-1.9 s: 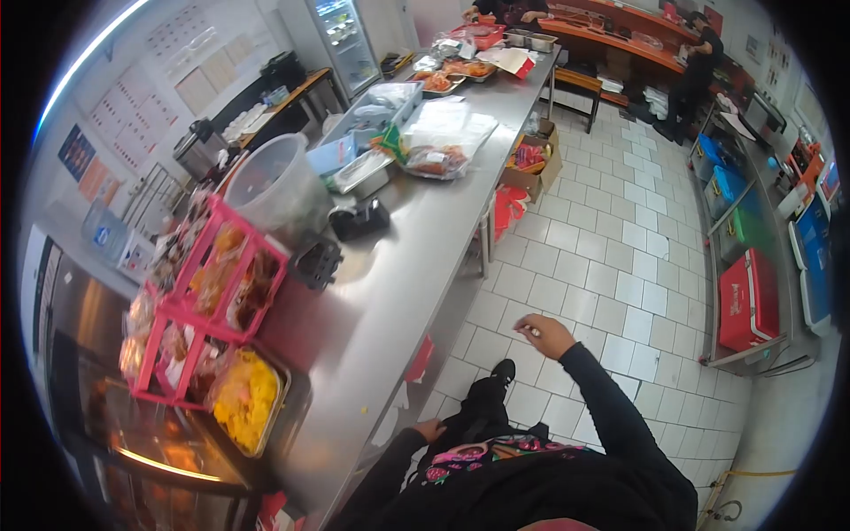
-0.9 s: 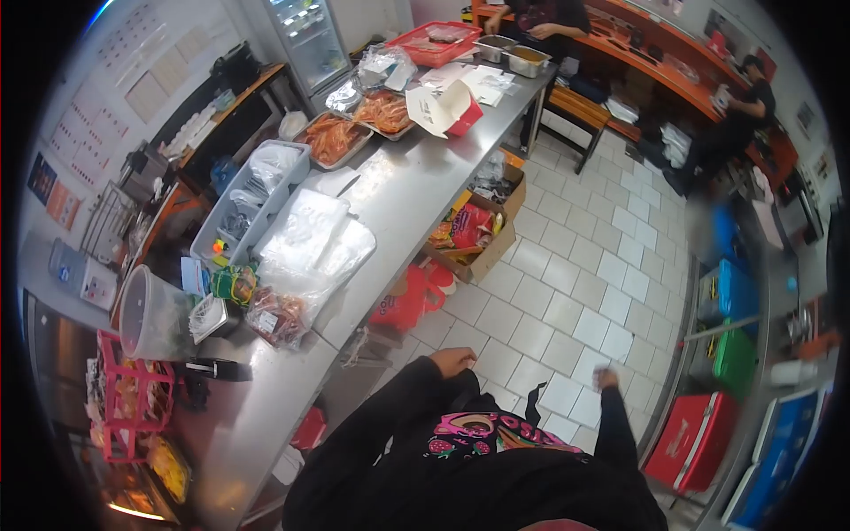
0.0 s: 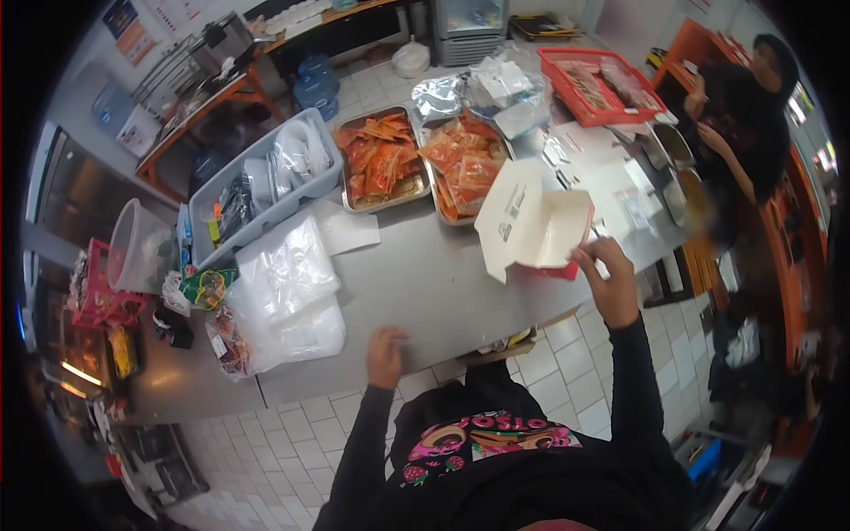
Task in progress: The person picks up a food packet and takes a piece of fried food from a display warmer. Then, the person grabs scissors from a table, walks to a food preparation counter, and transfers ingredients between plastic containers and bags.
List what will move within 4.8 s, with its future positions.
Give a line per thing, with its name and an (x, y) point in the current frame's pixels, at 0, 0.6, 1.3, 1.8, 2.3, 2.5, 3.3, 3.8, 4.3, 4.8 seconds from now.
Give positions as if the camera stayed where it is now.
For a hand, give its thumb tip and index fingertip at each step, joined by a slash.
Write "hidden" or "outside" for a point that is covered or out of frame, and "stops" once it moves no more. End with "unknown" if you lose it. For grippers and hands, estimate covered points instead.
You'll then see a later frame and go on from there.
orange sauce packets: hidden (438, 140) (375, 134) (381, 132) (364, 132) (348, 139) outside outside outside outside
left hand: (392, 344)/(401, 337) (408, 409)/(412, 399) (434, 422)/(434, 410) (444, 428)/(447, 421) (442, 426)/(444, 420) (436, 424)/(435, 417) outside outside outside outside
right hand: (577, 257)/(580, 254) (449, 135)/(449, 136) (388, 157)/(390, 157) (401, 152)/(398, 152) (377, 141)/(375, 138) (365, 144)/(360, 140) outside outside outside outside

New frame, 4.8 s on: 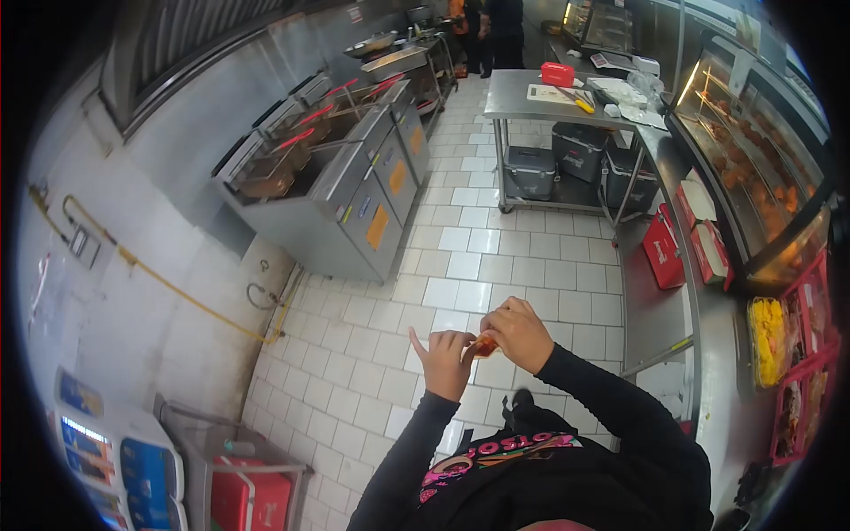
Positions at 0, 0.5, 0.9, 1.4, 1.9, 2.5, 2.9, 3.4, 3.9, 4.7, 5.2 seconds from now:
orange sauce packets: (482, 346) (424, 201) (391, 148) (419, 100) (414, 73) (457, 53) (454, 44) (467, 40) (500, 35) (525, 51) (518, 55)
left hand: (473, 347)/(470, 342) (420, 214)/(419, 212) (391, 154)/(389, 154) (416, 104)/(415, 104) (414, 76)/(413, 74) (455, 54)/(456, 53) (451, 45)/(450, 46) (463, 40)/(463, 40) (496, 34)/(496, 35) (525, 50)/(524, 50) (524, 56)/(523, 56)
right hand: (486, 337)/(490, 331) (429, 193)/(428, 189) (397, 140)/(395, 139) (423, 96)/(421, 94) (417, 70)/(418, 68) (459, 52)/(460, 50) (457, 42)/(458, 40) (514, 88)/(517, 90) (525, 65)/(526, 67) (559, 22)/(561, 22) (587, 15)/(590, 17)

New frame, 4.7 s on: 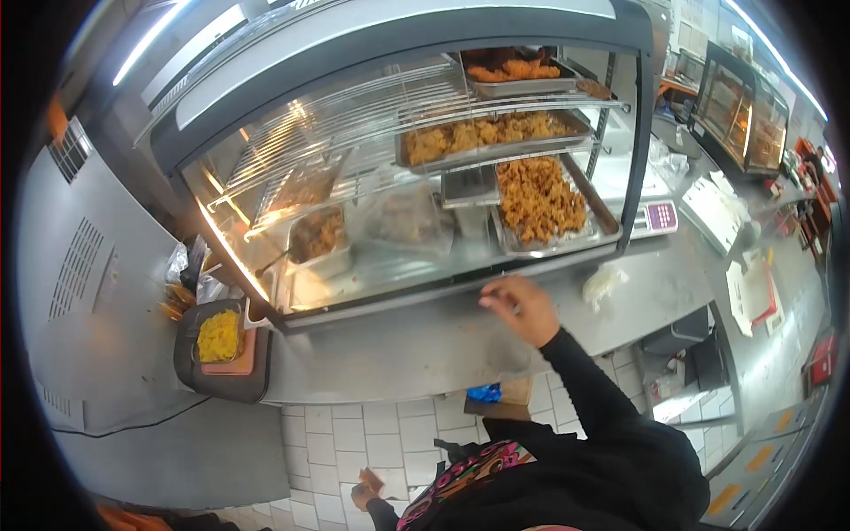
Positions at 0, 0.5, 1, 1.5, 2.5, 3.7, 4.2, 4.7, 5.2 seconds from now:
orange sauce packets: (372, 481) (437, 501) (442, 482) (451, 495) outside outside outside (199, 529) (190, 511)
piece of fried food: hidden hidden hidden (522, 124) (319, 522) outside (197, 529) outside (168, 516)
left hand: (367, 480)/(364, 483) (430, 483)/(430, 487) (437, 486)/(438, 489) (437, 483)/(444, 492) outside outside outside (195, 525)/outside (188, 511)/(194, 512)
right hand: (488, 303)/(493, 294) (525, 124)/(526, 122) (506, 127)/(510, 129) (522, 123)/(521, 119) (313, 514)/(312, 519) outside (198, 530)/(196, 528) outside (168, 517)/(166, 512)

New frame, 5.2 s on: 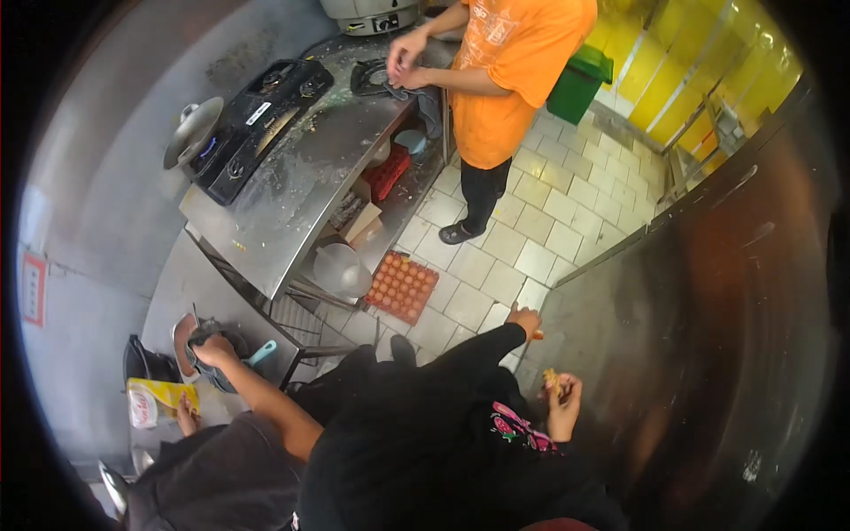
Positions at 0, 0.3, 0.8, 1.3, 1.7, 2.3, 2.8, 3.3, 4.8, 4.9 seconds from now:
orange sauce packets: (537, 335) (466, 283) (514, 207) (571, 153) (605, 122) (571, 133) (603, 85) (664, 147) (766, 276) (772, 300)
piece of fried food: (551, 382) (569, 316) (623, 70) (649, 21) (667, 22) hidden hidden hidden hidden hidden
left hand: (540, 346)/(533, 330) (472, 286)/(457, 283) (511, 205)/(508, 206) (577, 154)/(567, 153) (609, 118)/(599, 120) (571, 122)/(559, 133) (606, 85)/(597, 86) (665, 140)/(661, 140) (766, 280)/(765, 276) (769, 298)/(767, 295)
right hand: (550, 384)/(560, 379) (566, 313)/(566, 309) (624, 73)/(618, 68) (653, 28)/(648, 16) (667, 25)/(666, 18) (679, 24)/(676, 20) (697, 33)/(698, 32) (769, 100)/(770, 101) (762, 353)/(759, 357) (779, 366)/(778, 369)

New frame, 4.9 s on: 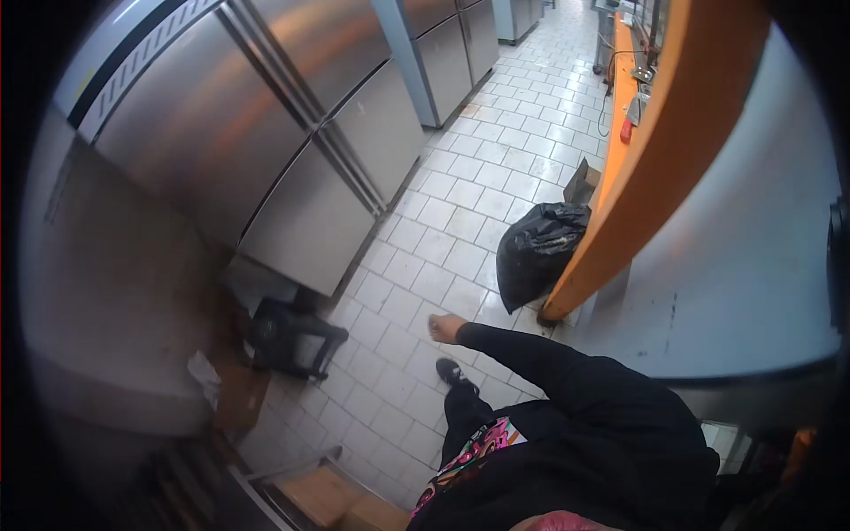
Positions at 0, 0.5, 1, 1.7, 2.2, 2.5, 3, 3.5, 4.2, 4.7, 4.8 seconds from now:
orange sauce packets: (412, 473) (335, 283) (384, 185) (442, 65) (493, 52) (520, 47) (558, 64) (554, 78) (532, 80) (526, 117) (524, 127)
left hand: (422, 476)/(424, 481) (330, 280)/(329, 281) (388, 180)/(385, 183) (440, 62)/(437, 64) (495, 53)/(493, 53) (525, 51)/(526, 52) (560, 61)/(561, 62) (559, 75)/(560, 76) (537, 83)/(537, 84) (498, 119)/(502, 123) (492, 125)/(497, 128)
right hand: (433, 334)/(432, 326) (526, 275)/(531, 275) (506, 139)/(510, 141) (534, 126)/(541, 132) (562, 69)/(565, 72) (554, 62)/(557, 66) (467, 80)/(464, 86) (419, 65)/(418, 75) (479, 47)/(479, 53) (435, 57)/(435, 64) (429, 58)/(430, 65)

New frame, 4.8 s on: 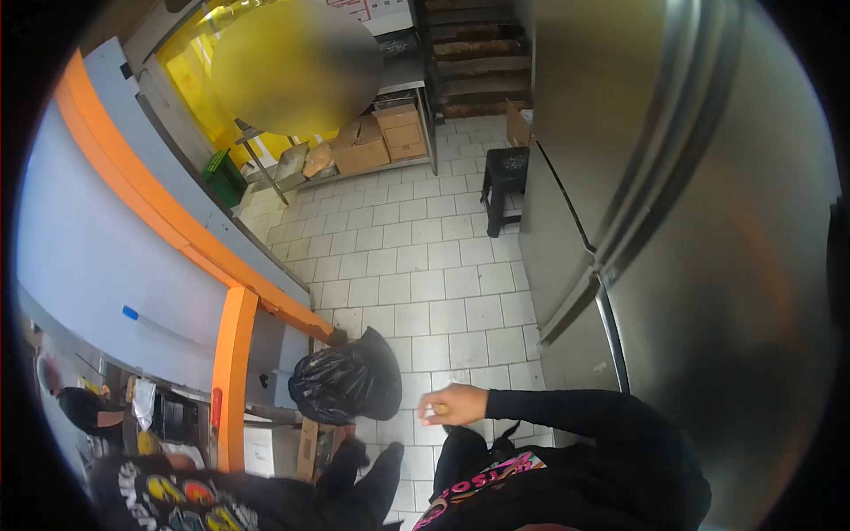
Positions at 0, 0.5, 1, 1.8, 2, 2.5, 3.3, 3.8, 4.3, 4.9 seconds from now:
orange sauce packets: (358, 461) (336, 348) (339, 265) (281, 197) (278, 177) (304, 191) (322, 188) (320, 184) (404, 165) (396, 230)
metal scissors: hidden hidden (315, 100) (315, 100) (315, 100) (310, 102) (310, 100) (274, 134) (297, 178) (293, 293)
left hand: (383, 434)/(385, 442) (337, 342)/(331, 356) (328, 262)/(324, 265) (279, 196)/(277, 202) (277, 177)/(275, 181) (301, 190)/(303, 194) (318, 189)/(322, 191) (319, 185)/(320, 187) (405, 162)/(409, 163) (402, 214)/(407, 214)
right hand: (425, 424)/(425, 417) (423, 217)/(426, 215) (391, 130)/(397, 131) (310, 102)/(315, 102) (313, 99)/(320, 98) (313, 101)/(317, 98) (311, 97)/(311, 100) (276, 129)/(280, 132) (296, 169)/(300, 173) (293, 284)/(294, 285)

